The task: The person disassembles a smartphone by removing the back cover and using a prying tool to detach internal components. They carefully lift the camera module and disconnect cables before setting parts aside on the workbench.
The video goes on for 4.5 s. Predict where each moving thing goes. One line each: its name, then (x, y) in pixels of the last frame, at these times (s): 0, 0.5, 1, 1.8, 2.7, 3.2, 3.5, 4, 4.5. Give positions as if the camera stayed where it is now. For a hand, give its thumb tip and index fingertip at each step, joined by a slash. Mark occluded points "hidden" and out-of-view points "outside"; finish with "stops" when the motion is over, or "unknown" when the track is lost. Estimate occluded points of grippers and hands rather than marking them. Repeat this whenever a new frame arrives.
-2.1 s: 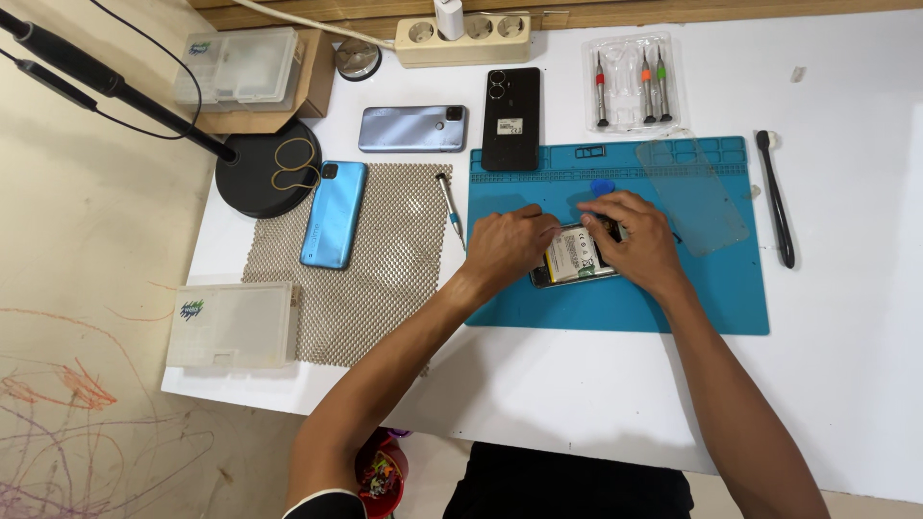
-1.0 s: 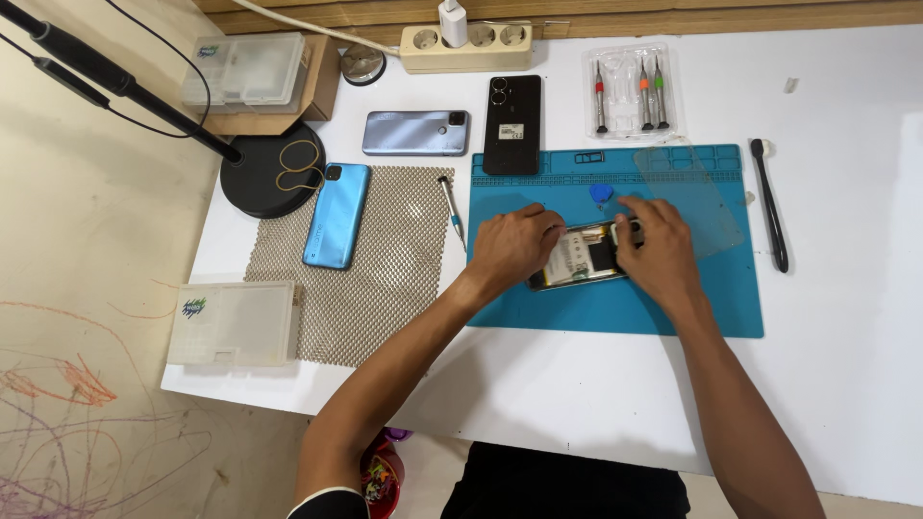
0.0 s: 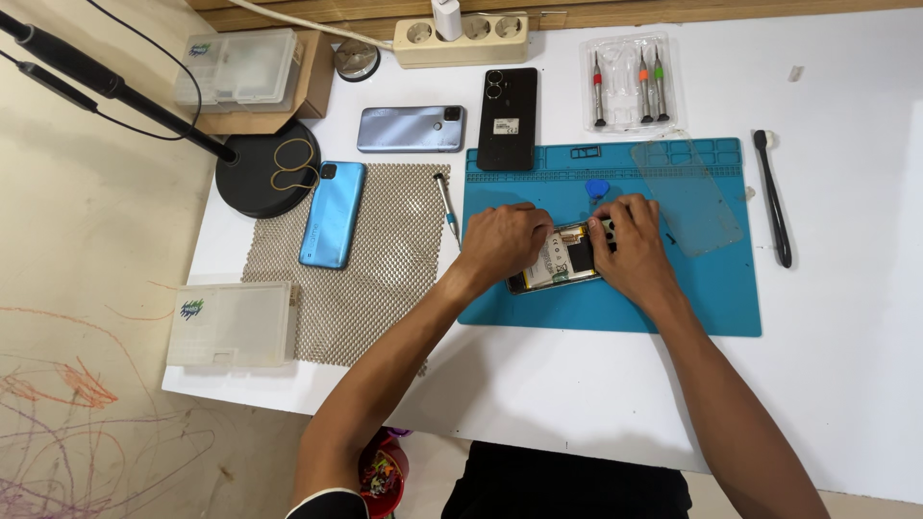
left hand: (545, 224)/(543, 230) (555, 223)/(550, 233) (549, 225)/(548, 230) (556, 226)/(557, 224) (549, 229)/(547, 233) (560, 225)/(556, 232) (554, 224)/(553, 235) (572, 222)/(561, 233) (556, 223)/(556, 235)
right hand: (592, 226)/(597, 219) (592, 225)/(594, 221) (591, 226)/(593, 222) (580, 233)/(579, 214) (602, 202)/(603, 209) (600, 203)/(604, 209) (599, 212)/(606, 201) (602, 220)/(601, 204) (608, 215)/(606, 201)

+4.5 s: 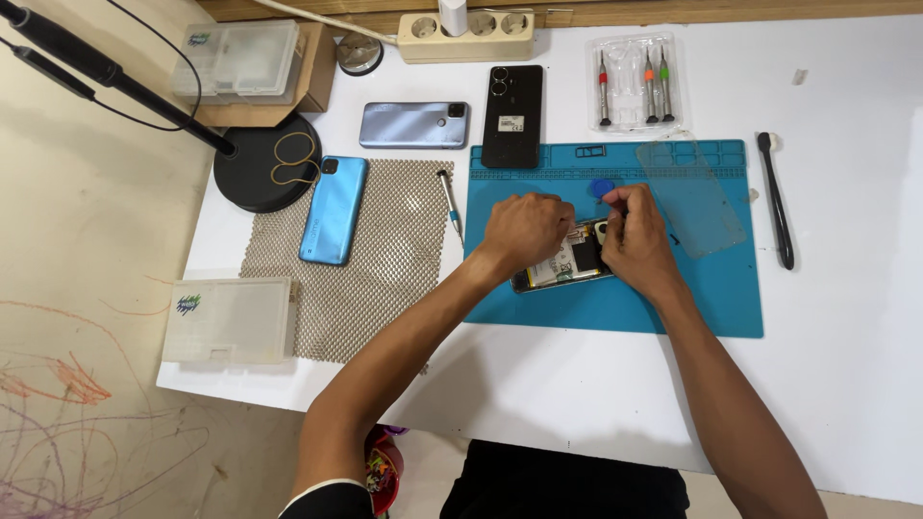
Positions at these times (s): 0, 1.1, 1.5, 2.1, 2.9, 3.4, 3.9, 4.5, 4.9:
left hand: (561, 220)/(560, 232) (571, 220)/(572, 224) (583, 221)/(584, 223) (584, 217)/(583, 223) (575, 221)/(579, 225) (583, 223)/(585, 228) (579, 221)/(592, 223) (581, 225)/(582, 229) (584, 225)/(589, 227)
right hand: (613, 213)/(611, 198) (621, 220)/(615, 197) (623, 227)/(619, 193) (622, 229)/(620, 198) (612, 223)/(619, 200) (617, 225)/(623, 201) (619, 226)/(624, 204) stops

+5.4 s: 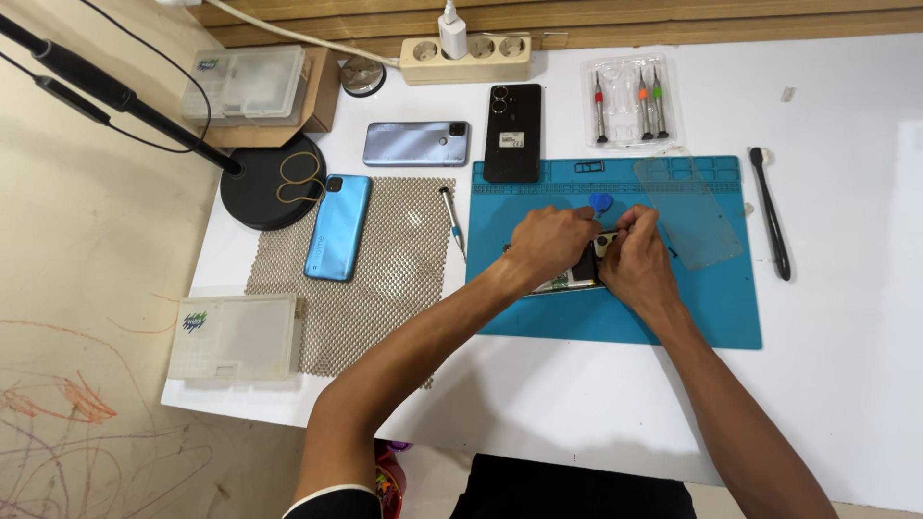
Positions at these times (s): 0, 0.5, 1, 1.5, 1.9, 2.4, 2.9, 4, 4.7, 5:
left hand: (578, 237)/(589, 236) (577, 239)/(584, 238) (592, 227)/(588, 239) (582, 232)/(586, 235) (589, 228)/(594, 234) (593, 230)/(593, 236) (588, 232)/(590, 236) (590, 227)/(594, 234) (587, 232)/(589, 233) (578, 218)/(579, 216)
right hand: (619, 234)/(628, 223) (615, 234)/(629, 216) (616, 232)/(627, 224) (620, 241)/(632, 219) (618, 245)/(633, 221) (616, 242)/(632, 223) (618, 244)/(633, 222) (621, 245)/(632, 222) (586, 259)/(612, 230) (590, 251)/(611, 226)

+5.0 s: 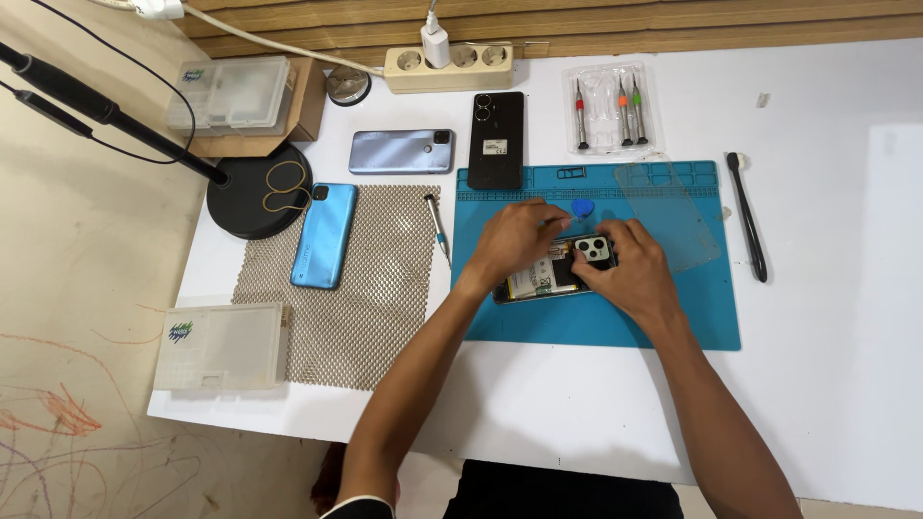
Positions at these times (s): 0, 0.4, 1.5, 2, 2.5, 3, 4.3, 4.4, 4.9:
square silver camera module cover: (593, 249) (591, 249) (666, 215) (676, 215) stops
small yellow precision screwdriver: (557, 221) (536, 223) (530, 238) (554, 237) (555, 228) (525, 217) hidden hidden hidden
left hand: (566, 223)/(566, 221) (554, 220)/(556, 213) (543, 233)/(545, 231) (549, 235)/(550, 239) (550, 229)/(556, 230) (537, 223)/(541, 220) (575, 235)/(574, 237) (578, 233)/(579, 238) (579, 232)/(583, 233)
right hand: (578, 256)/(598, 231) (574, 259)/(582, 240) (665, 209)/(676, 204) (589, 244)/(589, 226) (576, 244)/(575, 229) (583, 225)/(588, 225) (604, 228)/(609, 216) (607, 229)/(612, 216) (592, 280)/(616, 220)

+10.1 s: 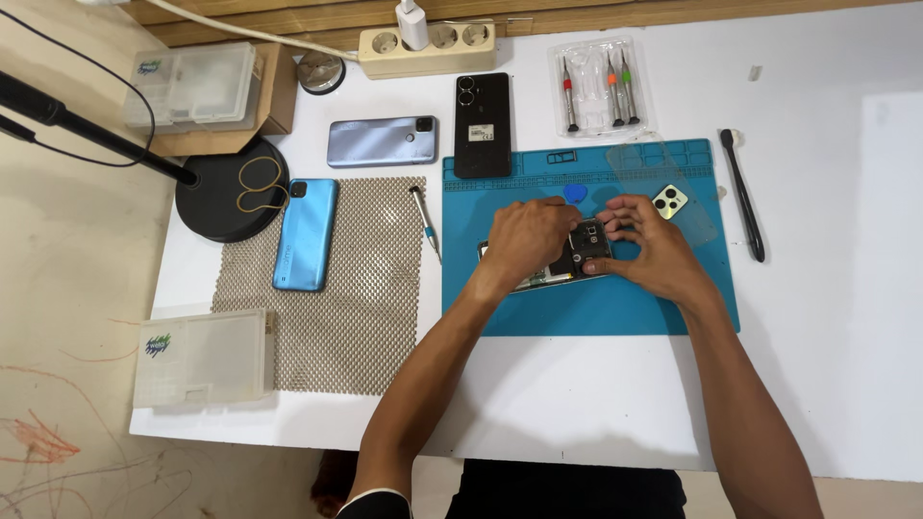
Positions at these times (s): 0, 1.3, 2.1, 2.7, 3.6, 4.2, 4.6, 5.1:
opened smartphone with exposed battery: (547, 257) (546, 263) (546, 263) (557, 261) (560, 273) stops
small yellow precision screwdriver: hidden (548, 203) (461, 230) (477, 232) hidden hidden hidden hidden
left hand: (570, 222)/(575, 223) (562, 212)/(563, 200) (478, 228)/(479, 219) (490, 229)/(489, 222) (499, 237)/(501, 232) (516, 252)/(504, 239) (502, 244)/(504, 232) (498, 236)/(500, 237)
right hand: (585, 272)/(608, 206) (592, 228)/(592, 221) (547, 300)/(551, 219) (531, 278)/(569, 210) (521, 271)/(564, 213) (521, 268)/(562, 207) stops

